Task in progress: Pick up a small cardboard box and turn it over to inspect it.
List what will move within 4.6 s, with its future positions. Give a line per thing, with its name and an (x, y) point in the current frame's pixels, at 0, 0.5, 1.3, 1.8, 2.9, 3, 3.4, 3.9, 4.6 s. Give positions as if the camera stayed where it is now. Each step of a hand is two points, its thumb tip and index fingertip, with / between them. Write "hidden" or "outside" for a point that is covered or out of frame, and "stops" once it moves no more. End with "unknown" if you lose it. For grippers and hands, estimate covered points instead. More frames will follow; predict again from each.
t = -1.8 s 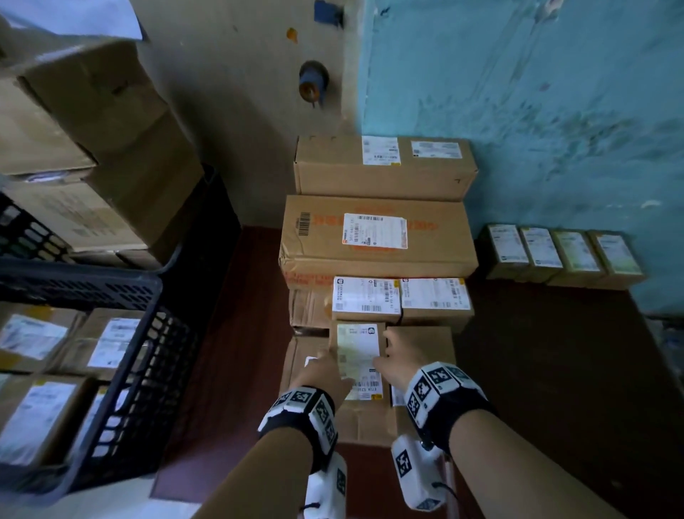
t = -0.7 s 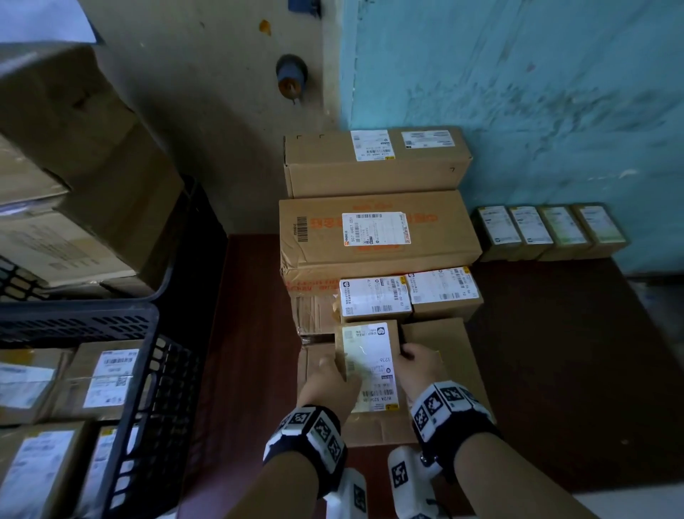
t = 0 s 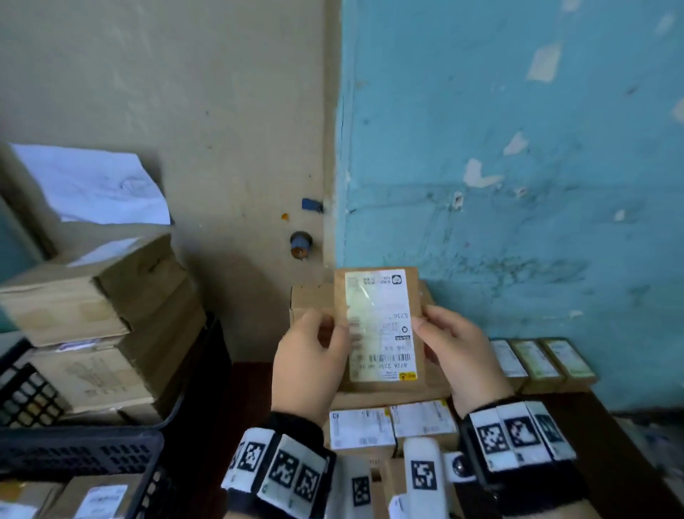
small cardboard box with green-white label and a hole: (379, 326) (478, 8) hidden outside outside outside outside outside outside
left hand: (342, 319)/(341, 329) (415, 65)/(399, 14) outside outside outside outside (646, 35)/outside (614, 50)/outside (462, 76)/outside
right hand: (409, 322)/(401, 314) (545, 47)/outside unknown

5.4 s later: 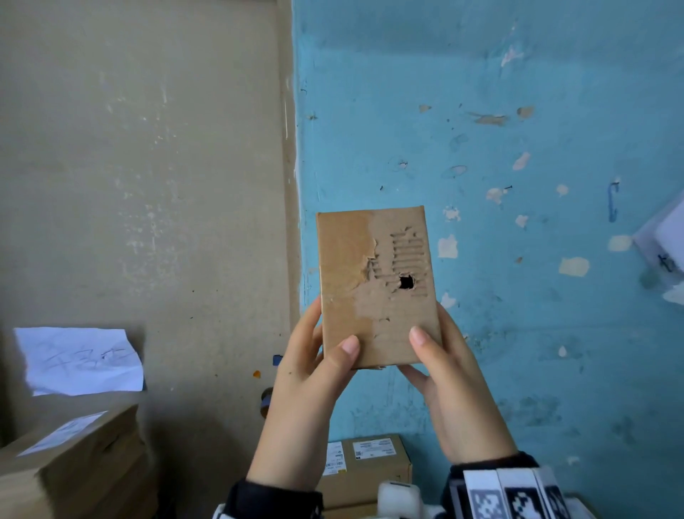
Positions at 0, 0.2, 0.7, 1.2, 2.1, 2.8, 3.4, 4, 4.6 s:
small cardboard box with green-white label and a hole: (378, 287) (374, 292) (361, 287) (366, 299) (370, 300) (359, 307) (378, 323) (379, 321) (377, 300)
left hand: (363, 348)/(346, 297) (354, 355)/(347, 305) (342, 344)/(349, 317) (327, 346)/(323, 323) (352, 365)/(339, 318) (323, 353)/(347, 330) (373, 371)/(346, 325) (371, 369)/(349, 325) (351, 365)/(331, 315)
right hand: (412, 342)/(401, 291) (407, 349)/(396, 296) (416, 345)/(404, 288) (398, 352)/(415, 322) (395, 360)/(393, 302) (419, 353)/(392, 299) (381, 373)/(387, 318) (391, 361)/(384, 320) (455, 372)/(396, 321)

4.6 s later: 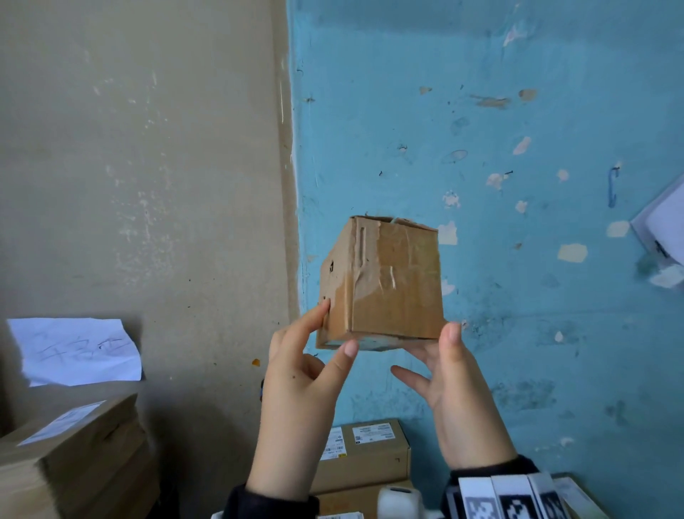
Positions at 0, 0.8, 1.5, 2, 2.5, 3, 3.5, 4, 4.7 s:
small cardboard box with green-white label and a hole: (382, 284) (378, 310) (381, 328) (366, 335) (344, 353) (310, 338) (275, 350) (225, 380) (150, 435)
left hand: (356, 349)/(334, 300) (357, 358)/(339, 303) (358, 356)/(342, 314) (351, 363)/(332, 320) (287, 341)/(302, 330) (248, 375)/(270, 345) (225, 383)/(246, 351) (195, 424)/(213, 383) (76, 514)/(127, 438)
right hand: (465, 354)/(400, 305) (412, 345)/(406, 305) (396, 356)/(404, 297) (387, 362)/(387, 307) (367, 382)/(366, 318) (335, 361)/(345, 318) (280, 396)/(300, 345) (240, 433)/(254, 379) outside/(211, 426)

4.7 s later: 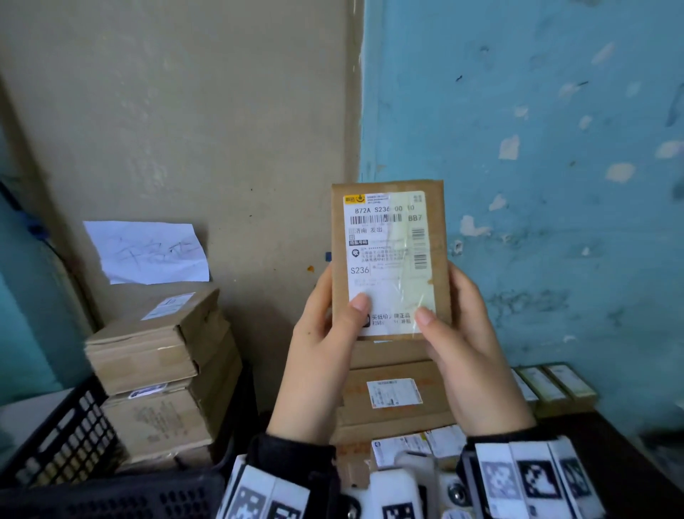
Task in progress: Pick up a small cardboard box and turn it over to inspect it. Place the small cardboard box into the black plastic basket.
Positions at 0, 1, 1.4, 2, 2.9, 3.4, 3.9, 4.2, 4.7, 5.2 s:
small cardboard box with green-white label and a hole: (391, 260) outside outside outside outside outside outside outside outside outside
right hand: (413, 315)/(425, 259) outside outside outside outside outside outside outside outside outside

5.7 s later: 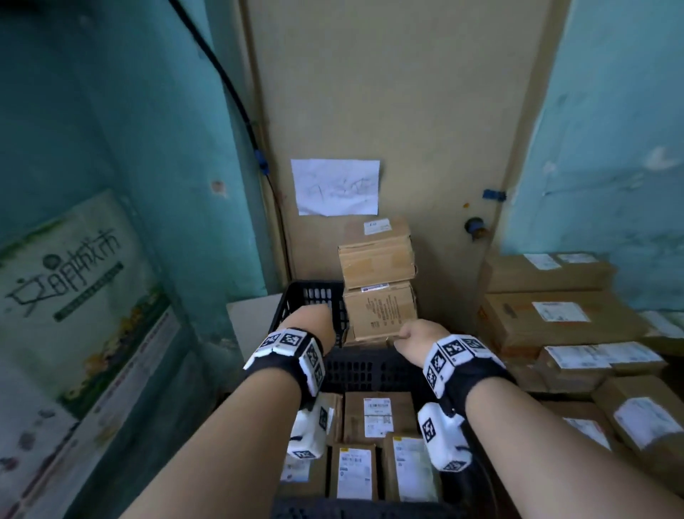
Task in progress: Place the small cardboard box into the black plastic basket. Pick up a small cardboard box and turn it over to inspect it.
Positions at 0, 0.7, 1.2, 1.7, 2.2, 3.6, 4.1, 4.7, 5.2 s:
small cardboard box marked 2614: (644, 419) (644, 419) (644, 419) (644, 419) (644, 419) (668, 417) outside outside outside
left hand: (324, 326)/(323, 327) (633, 353)/(612, 346) (636, 320)/(624, 315) (599, 313)/(591, 310) (595, 319)/(584, 315) (659, 400)/(637, 395) (680, 351)/(647, 341) outside outside
right hand: (397, 339)/(400, 345) outside outside outside/(676, 321) (679, 327)/(664, 325) (675, 409)/(670, 402) outside outside outside

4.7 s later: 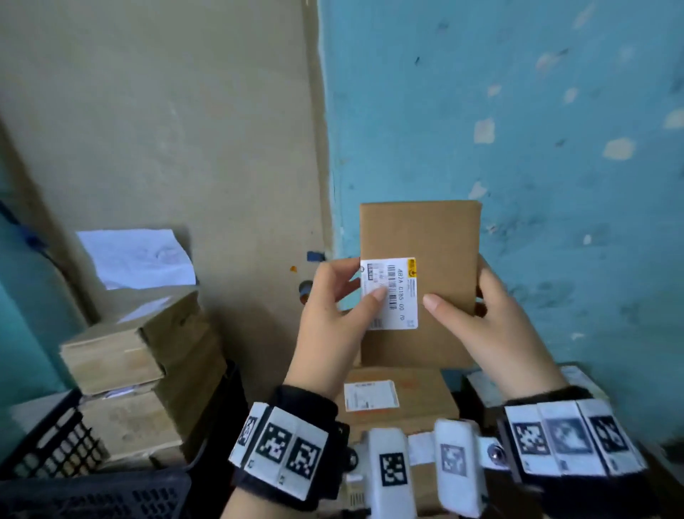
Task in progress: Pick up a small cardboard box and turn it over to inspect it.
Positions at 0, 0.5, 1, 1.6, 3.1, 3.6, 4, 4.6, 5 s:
small cardboard box marked 2614: (419, 284) (451, 60) (448, 109) (457, 117) (420, 149) (406, 150) (393, 157) (402, 171) (407, 167)
left hand: (383, 288)/(368, 270) (428, 120)/(382, 37) (431, 165)/(395, 104) (434, 186)/(407, 117) (438, 206)/(369, 154) (409, 200)/(378, 166) (347, 199)/(326, 147) (417, 225)/(359, 185) (419, 220)/(373, 187)
right hand: (428, 298)/(445, 254) (498, 84)/(502, 43) (496, 152)/(480, 101) (501, 168)/(488, 107) (473, 202)/(438, 145) (454, 203)/(434, 145) (429, 208)/(457, 159) (424, 215)/(441, 187) (448, 215)/(438, 173)

